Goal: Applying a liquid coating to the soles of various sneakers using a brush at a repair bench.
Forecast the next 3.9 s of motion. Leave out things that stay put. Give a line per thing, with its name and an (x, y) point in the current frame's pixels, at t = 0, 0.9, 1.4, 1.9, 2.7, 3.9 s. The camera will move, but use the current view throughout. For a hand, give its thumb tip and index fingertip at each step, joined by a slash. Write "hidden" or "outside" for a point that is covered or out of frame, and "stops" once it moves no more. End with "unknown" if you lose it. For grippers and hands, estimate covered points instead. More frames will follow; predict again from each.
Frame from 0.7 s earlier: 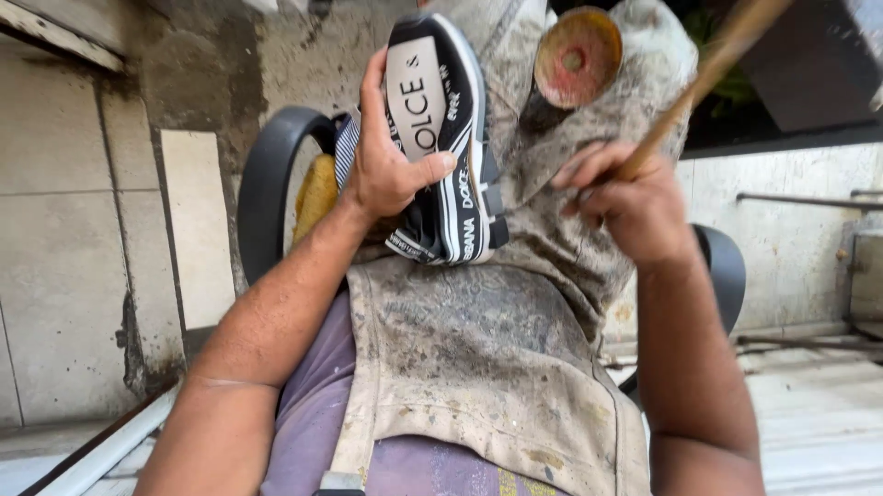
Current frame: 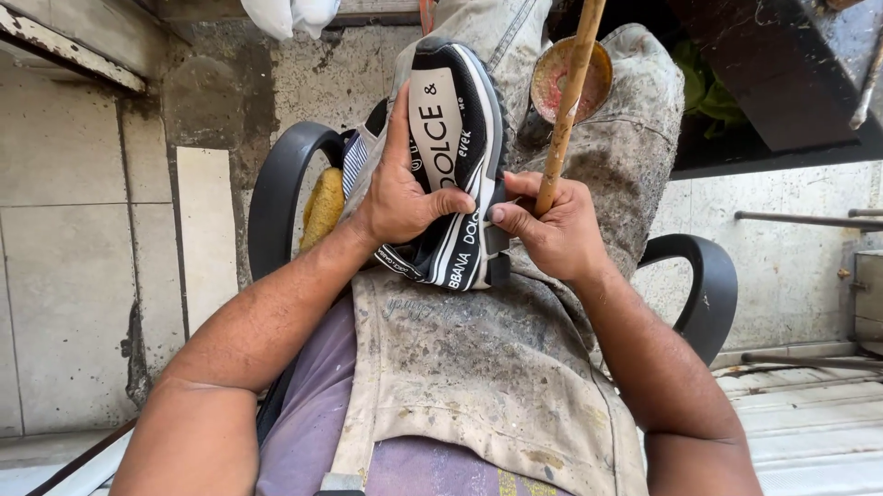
black and white Dolce & Gabbana sneaker: (450, 165) (451, 169) (460, 169) (470, 175) (469, 142) (457, 129)
long wooden-handled brush: (568, 110) (495, 133) (567, 89) (584, 34) outside (552, 52)
left hand: (467, 204)/(407, 83) (479, 215)/(417, 92) (493, 164)/(432, 62) (500, 152)/(450, 61) (531, 205)/(560, 203) (494, 109)/(425, 49)
right hand: (496, 213)/(504, 186) (489, 210)/(499, 220) (504, 203)/(501, 192) (522, 175)/(519, 136) (588, 205)/(531, 154) (498, 228)/(491, 141)

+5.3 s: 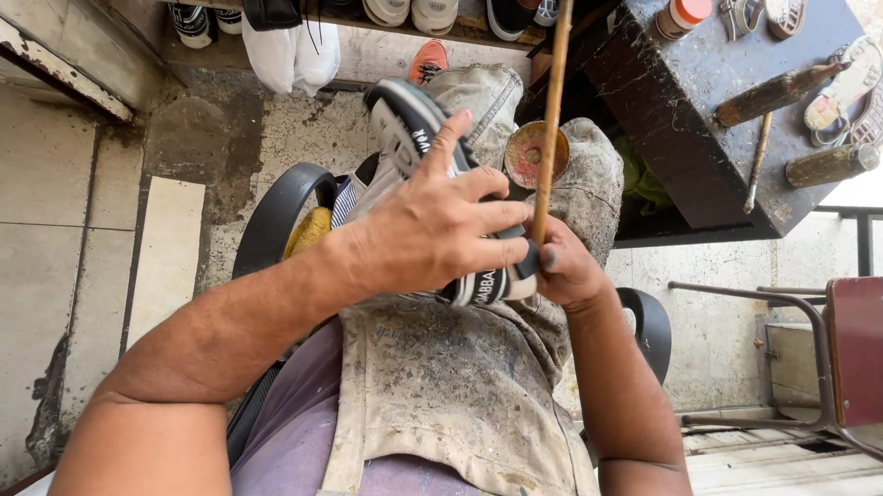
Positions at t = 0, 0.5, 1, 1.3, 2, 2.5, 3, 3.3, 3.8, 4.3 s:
black and white Dolce & Gabbana sneaker: (453, 190) (474, 172) (440, 193) (445, 193) (441, 193) (438, 206) (440, 199) (441, 191) stops
long wooden-handled brush: (552, 124) (542, 144) (547, 146) (514, 148) (673, 138) (653, 121) (709, 213) (654, 274) (633, 254) (627, 211)
left hand: (511, 227)/(516, 233) (455, 193)/(425, 119) (447, 196)/(405, 124) (459, 199)/(409, 129) (452, 207)/(407, 131) (457, 207)/(407, 133) (449, 198)/(405, 131) (447, 200)/(406, 130) (444, 204)/(405, 132) (443, 209)/(400, 133)
right hand: (559, 250)/(497, 221) (495, 276)/(486, 223) (489, 240)/(488, 218) (474, 240)/(475, 217) (552, 158)/(556, 145) (547, 155)/(542, 143) (564, 185)/(572, 180) (517, 226)/(527, 226) (495, 220)/(504, 220) (492, 231)/(502, 227)

